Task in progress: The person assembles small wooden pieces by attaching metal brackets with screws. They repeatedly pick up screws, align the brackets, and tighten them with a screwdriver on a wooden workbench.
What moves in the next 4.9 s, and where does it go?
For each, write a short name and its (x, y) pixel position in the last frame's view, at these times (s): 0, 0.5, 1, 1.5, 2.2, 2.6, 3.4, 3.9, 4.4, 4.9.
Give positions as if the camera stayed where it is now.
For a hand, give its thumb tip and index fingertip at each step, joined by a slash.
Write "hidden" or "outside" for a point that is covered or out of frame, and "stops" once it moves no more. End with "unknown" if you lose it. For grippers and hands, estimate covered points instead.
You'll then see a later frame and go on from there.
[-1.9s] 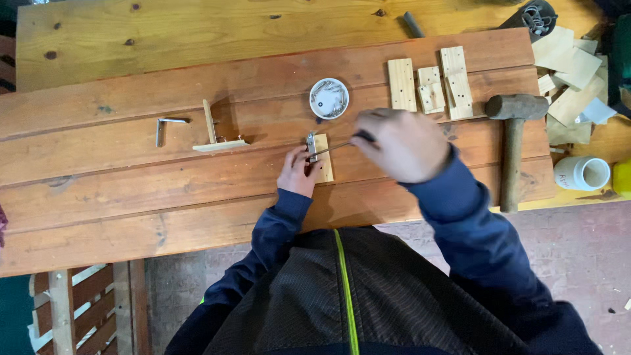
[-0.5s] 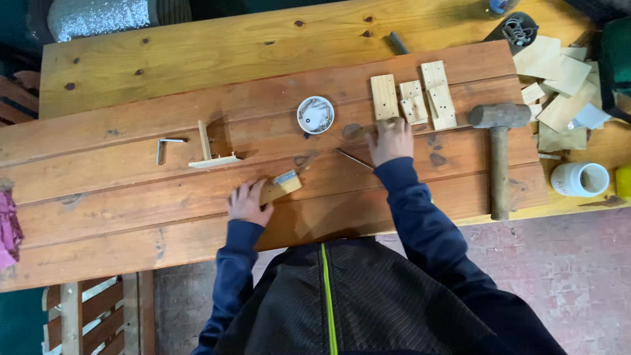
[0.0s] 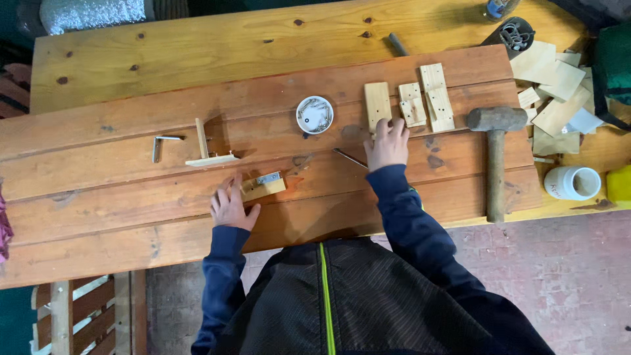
short wooden piece with metal bracket: (262, 187) (261, 187) (261, 187) (264, 187) (269, 183) (277, 177) (282, 184) (283, 181) (278, 175) (277, 176)
long wooden piece with drilled holes: (378, 106) (319, 185) (308, 178) (298, 184) (298, 184) (300, 183) (298, 179) (300, 178) (296, 176) (294, 176)
left hand: (258, 206)/(239, 176) (303, 215)/(294, 193) (292, 207)/(288, 200) (257, 205)/(241, 181) (264, 185)/(254, 172) (286, 176)/(274, 164) (293, 187)/(283, 163) (295, 185)/(283, 164) (292, 180)/(280, 159) (290, 182)/(278, 159)
right hand: (368, 140)/(383, 128) (344, 203)/(348, 197) (325, 197)/(328, 172) (279, 178)/(280, 173) (303, 175)/(302, 166) (317, 175)/(314, 166) (309, 172)/(314, 171) stops

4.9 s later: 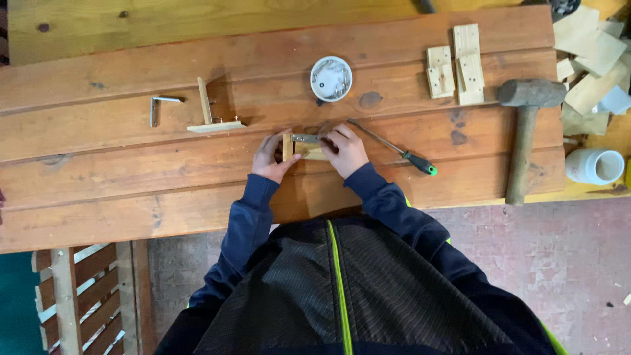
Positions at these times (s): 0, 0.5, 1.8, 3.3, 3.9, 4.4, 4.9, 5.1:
screwdriver with black and green handle: (399, 151) (399, 151) (399, 151) (399, 151) (399, 151) (395, 148) (354, 133) (353, 132)
long wooden piece with drilled holes: (314, 151) (313, 148) (325, 149) (314, 148) (318, 147) (326, 148) stops
left hand: (301, 154)/(288, 129) (299, 152)/(287, 127) (311, 169)/(305, 163) (313, 154)/(311, 145) (311, 144)/(308, 134) (313, 142)/(312, 138) (315, 138)/(315, 144) (313, 138)/(315, 151)
right hand: (320, 141)/(327, 141) (321, 140)/(327, 140) (336, 91)/(335, 91) (317, 135)/(319, 132) (318, 139)/(322, 134) (402, 163)/(420, 154) (350, 135)/(361, 124) (349, 132)/(361, 125)

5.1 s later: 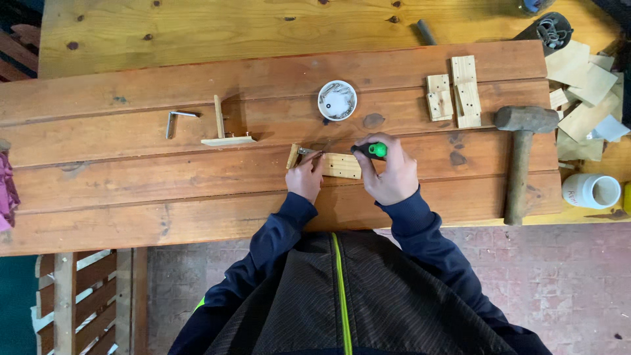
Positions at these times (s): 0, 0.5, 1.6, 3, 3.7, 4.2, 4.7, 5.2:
screwdriver with black and green handle: (361, 149) (353, 144) (335, 143) (327, 135) (377, 127) (363, 137) (350, 148) (336, 158)
left hand: (322, 155)/(323, 167) (322, 153)/(320, 165) (319, 156)/(320, 156) (322, 154)/(314, 164) (315, 159)/(313, 156) stops
right hand: (358, 149)/(369, 143) (348, 147)/(357, 138) (330, 152)/(336, 122) (324, 138)/(332, 120) (335, 136)/(333, 143) (337, 143)/(323, 116) (320, 129)/(329, 128) (345, 141)/(350, 131)

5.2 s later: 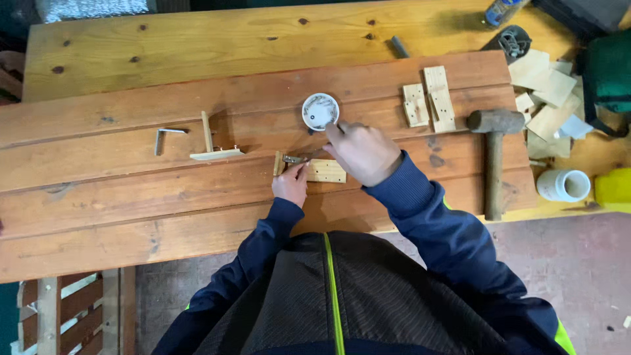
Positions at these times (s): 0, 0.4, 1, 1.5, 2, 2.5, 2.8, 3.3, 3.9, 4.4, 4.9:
screwdriver with black and green handle: (320, 150) (389, 164) (373, 178) stops
short wooden piece with metal bracket: (279, 164) (283, 162) (269, 151) (264, 154) (265, 154) (266, 152) stops
long wooden piece with drilled holes: (319, 171) (323, 172) (298, 187) (299, 190) (298, 191) (297, 189) (298, 189) (295, 188) stops
left hand: (305, 164)/(304, 163) (312, 167)/(312, 160) (295, 176)/(291, 169) (296, 180)/(292, 161) (298, 181)/(289, 164) (297, 177)/(288, 164) (298, 178)/(288, 165) (297, 181)/(282, 164) (281, 176)/(261, 152) (284, 169)/(263, 151) (284, 168)/(261, 157)
right hand: (331, 148)/(336, 138) (395, 170)/(403, 163) (342, 129)/(344, 125) (335, 113)/(331, 114) (296, 153)/(291, 152) (289, 159)/(289, 156) (289, 159)/(290, 155) (287, 158)/(294, 146) (291, 153)/(291, 153) stops

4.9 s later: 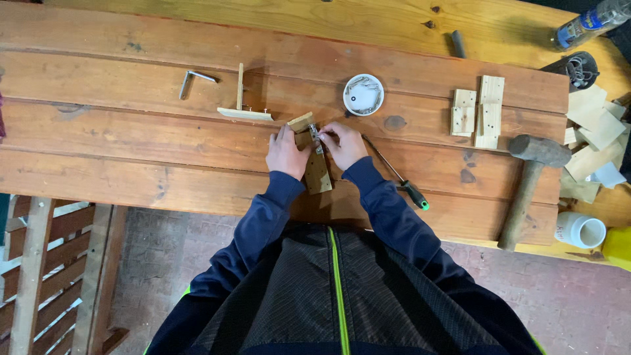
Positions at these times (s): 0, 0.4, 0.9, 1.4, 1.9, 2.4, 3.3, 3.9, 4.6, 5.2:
screwdriver with black and green handle: (400, 178) (400, 178) (400, 178) (400, 178) (400, 178) (400, 178) (382, 156) (417, 154) (346, 123) (339, 123)
left hand: (310, 146)/(289, 127) (317, 141)/(294, 123) (318, 142)/(301, 127) (315, 145)/(300, 138) (321, 145)/(292, 121) (318, 147)/(298, 139) (320, 139)/(316, 140) stops
right hand: (321, 134)/(322, 132) (322, 135)/(323, 131) (323, 134)/(325, 133) (323, 134)/(325, 132) (322, 135)/(323, 133) (316, 136)/(322, 135) (379, 162)/(396, 154) (416, 158)/(441, 149) (338, 123)/(342, 107) (324, 132)/(337, 118)

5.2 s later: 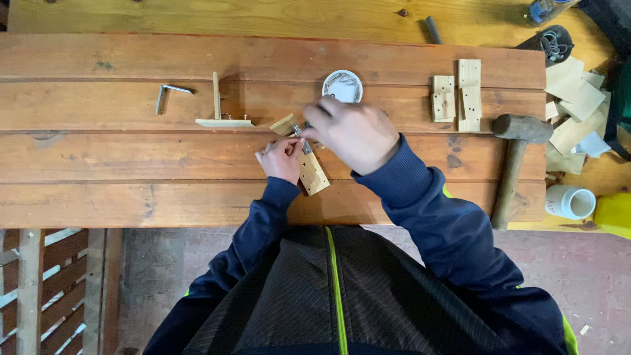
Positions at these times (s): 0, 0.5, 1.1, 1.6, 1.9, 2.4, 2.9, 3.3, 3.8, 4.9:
screwdriver with black and green handle: (314, 122) (307, 122) (320, 116) (318, 108) (319, 111) (320, 117) (365, 146) (388, 161) (397, 174) (397, 174)
short wooden piece with metal bracket: (284, 124) (283, 124) (283, 124) (283, 124) (284, 123) (282, 123) (282, 120) (286, 126) (284, 124) (311, 138)
long wooden piece with drilled holes: (310, 170) (309, 170) (310, 169) (311, 170) (311, 169) (310, 170) (310, 168) (304, 173) (297, 166) (288, 171)
left hand: (302, 141)/(297, 143) (301, 142)/(296, 144) (303, 142)/(298, 144) (303, 142)/(299, 144) (303, 141)/(298, 143) (303, 141)/(298, 143) (301, 139)/(296, 143) (302, 144)/(298, 143) (310, 194)/(273, 157) (290, 201)/(285, 179)
right hand: (301, 132)/(313, 117) (314, 139)/(308, 132) (321, 141)/(316, 127) (316, 143)/(309, 118) (307, 133)/(320, 130) (316, 130)/(314, 123) (308, 129)/(328, 124) (402, 170)/(409, 164) (314, 146)/(322, 102) (327, 142)/(327, 143)

